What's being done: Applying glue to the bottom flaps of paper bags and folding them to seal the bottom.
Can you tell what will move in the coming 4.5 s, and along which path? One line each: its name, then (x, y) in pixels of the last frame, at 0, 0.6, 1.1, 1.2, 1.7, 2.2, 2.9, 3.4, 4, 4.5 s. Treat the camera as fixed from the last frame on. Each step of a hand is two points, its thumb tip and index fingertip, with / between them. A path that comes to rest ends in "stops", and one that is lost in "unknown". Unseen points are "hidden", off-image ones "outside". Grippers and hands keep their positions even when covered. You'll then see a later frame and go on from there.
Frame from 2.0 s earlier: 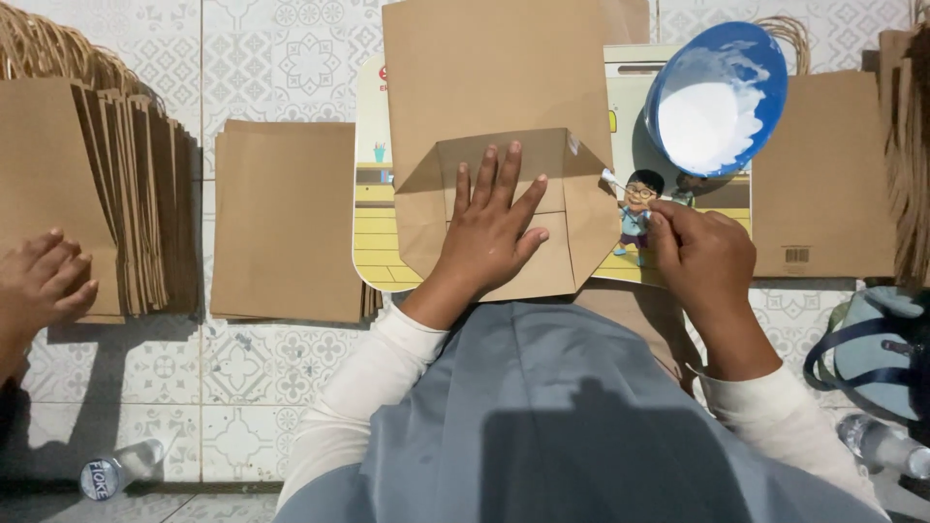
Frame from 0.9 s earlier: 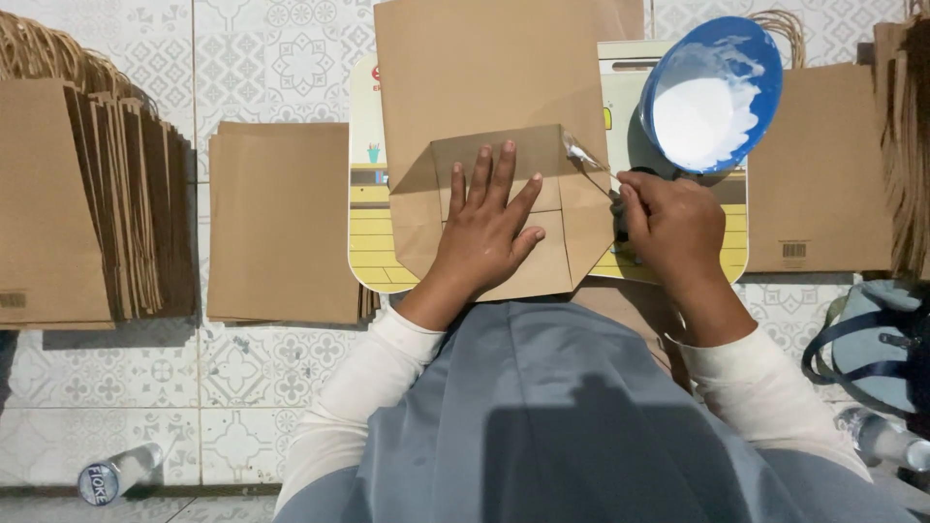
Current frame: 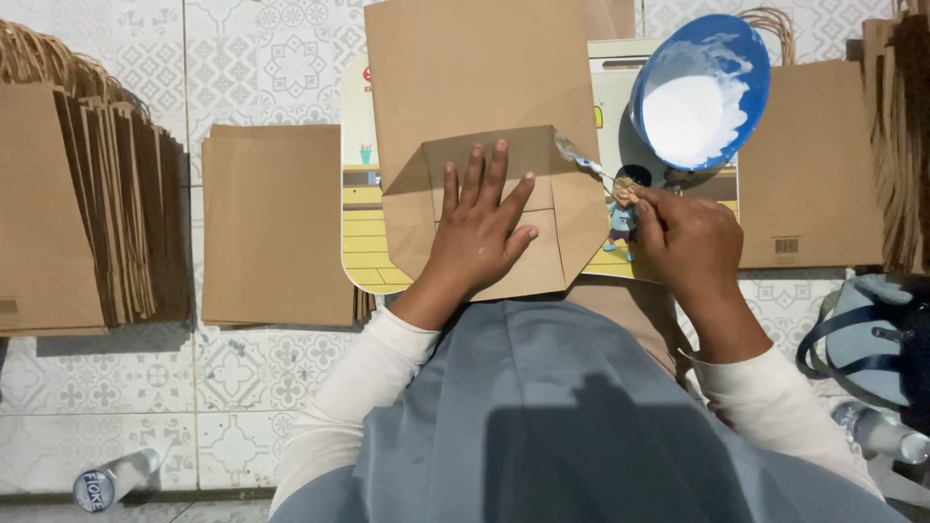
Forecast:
brown paper bag with folded bottom flaps: (485, 142) (483, 142) (484, 143) (483, 142) (484, 143) (483, 142) (478, 136) (473, 141) stops
thin wooden glue applicator stick: (626, 187) (592, 193) (594, 165) (591, 161) (609, 183) (621, 179) (569, 161) (484, 189) (453, 171) (441, 181)
left hand: (537, 229)/(530, 178) (537, 228)/(529, 177) (536, 229)/(528, 179) (537, 230)/(529, 178) (537, 229)/(528, 177) (537, 229)/(527, 177) (531, 230)/(532, 177) (391, 213)/(370, 183) (405, 216)/(390, 182) (406, 215)/(391, 183)
right hand: (645, 206)/(643, 198) (607, 204)/(602, 194) (601, 175)/(606, 176) (600, 171)/(605, 166) (623, 199)/(622, 190) (629, 193)/(629, 181) (588, 180)/(582, 170) (509, 201)/(501, 187) (473, 181)/(467, 175) (458, 186)/(458, 185)

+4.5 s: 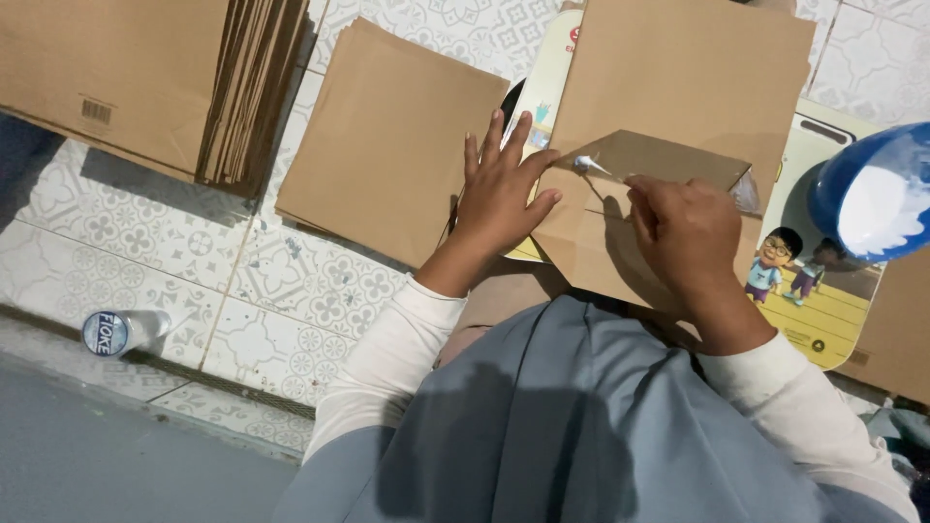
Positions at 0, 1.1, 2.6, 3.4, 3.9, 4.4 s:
thin wooden glue applicator stick: (623, 179) (607, 184) (644, 168) (604, 182) (635, 179) (621, 179)
right hand: (638, 191)/(639, 189) (624, 198)/(615, 188) (664, 182)/(656, 174) (608, 203)/(603, 192) (650, 197)/(649, 185) (631, 192)/(626, 186)

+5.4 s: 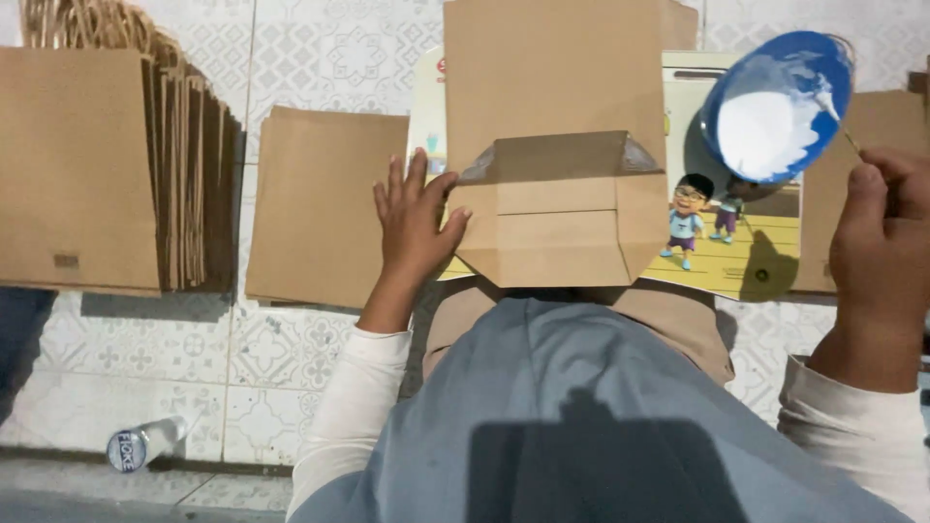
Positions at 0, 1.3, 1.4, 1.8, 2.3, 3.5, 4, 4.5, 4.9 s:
brown paper bag with folded bottom flaps: (557, 137) (577, 130) (576, 131) (573, 129) (569, 134) (564, 137) (570, 138) stops
thin wooden glue applicator stick: (849, 138) (798, 169) stops
left hand: (465, 214)/(453, 178) (539, 208)/(537, 171) (538, 218)/(544, 181) (560, 238)/(568, 206) (585, 279)/(569, 216) (583, 258)/(548, 185) (592, 269)/(566, 178) (578, 264)/(570, 176) (597, 264)/(569, 180)
right hand: (869, 173)/(868, 157) (789, 205)/(792, 192) (706, 220)/(706, 201) (653, 191)/(674, 118) (652, 218)/(658, 157) (580, 233)/(606, 159) (541, 246)/(562, 160) (551, 239)/(576, 157) (573, 254)/(603, 169)

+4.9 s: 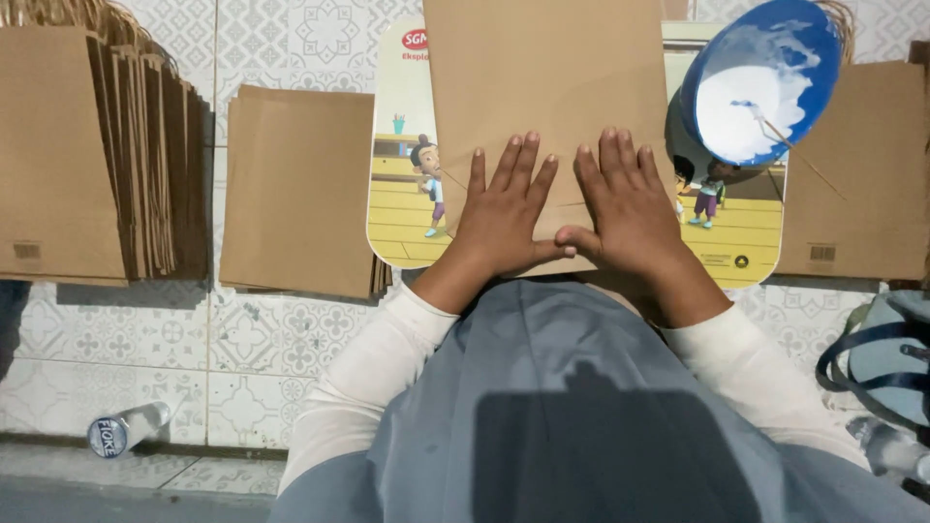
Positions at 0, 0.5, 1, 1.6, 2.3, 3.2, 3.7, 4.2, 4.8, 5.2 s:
brown paper bag with folded bottom flaps: (549, 122) (551, 120) (555, 122) (553, 122) (551, 121) (549, 121) (556, 122) (558, 134) (511, 104) (504, 100)
left hand: (578, 250)/(550, 161) (571, 243)/(549, 149) (540, 226)/(493, 145) (533, 224)/(491, 147) (540, 220)/(492, 144) (536, 218)/(490, 136) (536, 238)/(503, 158) (541, 264)/(508, 173) (566, 261)/(531, 174) (565, 240)/(529, 162)
right hand: (553, 240)/(585, 148) (566, 221)/(607, 132) (563, 223)/(609, 133) (503, 247)/(518, 153) (557, 210)/(592, 126) (554, 210)/(582, 125) (569, 222)/(588, 138) (630, 288)/(659, 181) (674, 237)/(684, 215) (751, 237)/(759, 246)

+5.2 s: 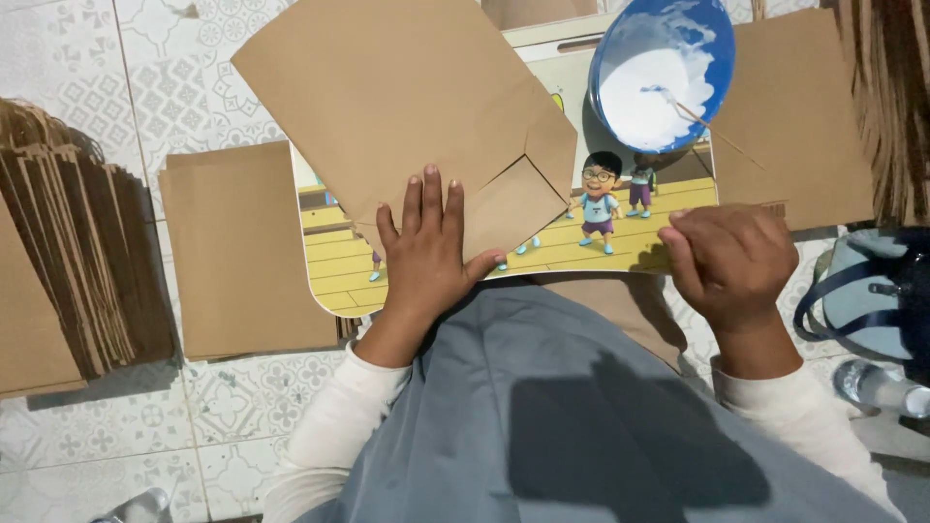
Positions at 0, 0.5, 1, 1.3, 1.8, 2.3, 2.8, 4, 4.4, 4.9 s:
thin wooden glue applicator stick: (706, 125) (704, 126) (684, 111) (657, 113) (643, 129) (648, 124) (651, 143) (611, 182) (588, 192) (608, 173)
right hand: (669, 218)/(678, 226) (713, 149)/(721, 131) (701, 126)/(701, 117) (680, 129)/(676, 126) (662, 139)/(658, 138) (674, 143)/(660, 139) (680, 168)/(661, 166) (635, 193)/(633, 183) (612, 203)/(611, 192) (623, 188)/(624, 176)

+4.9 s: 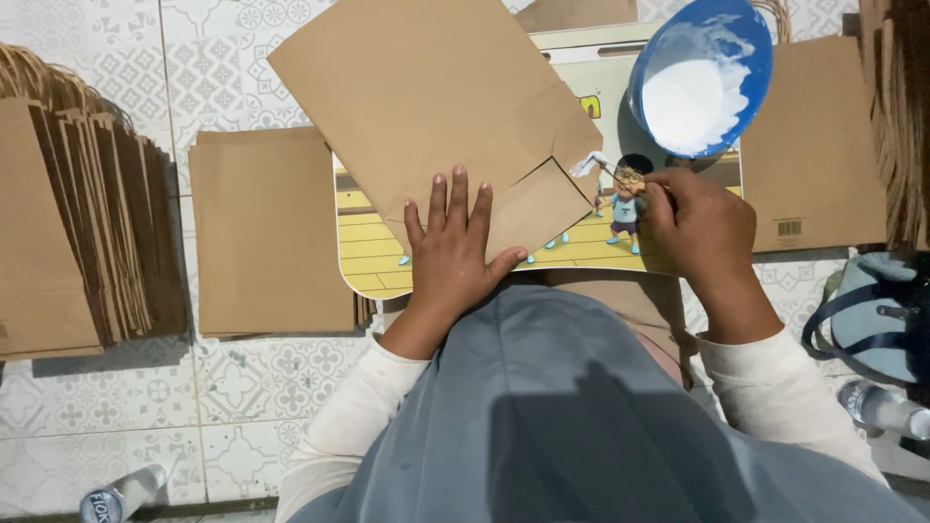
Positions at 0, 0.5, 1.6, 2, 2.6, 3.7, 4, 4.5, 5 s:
thin wooden glue applicator stick: (636, 177) (615, 188) (633, 193) (629, 201) (616, 197) (621, 177) (593, 227) stops
right hand: (651, 192)/(651, 181) (650, 191)/(652, 183) (646, 207)/(646, 199) (653, 224)/(653, 213) (636, 214)/(632, 202) (641, 187)/(640, 180) (610, 234)/(610, 225) (617, 234)/(614, 225) (607, 232)/(605, 223)

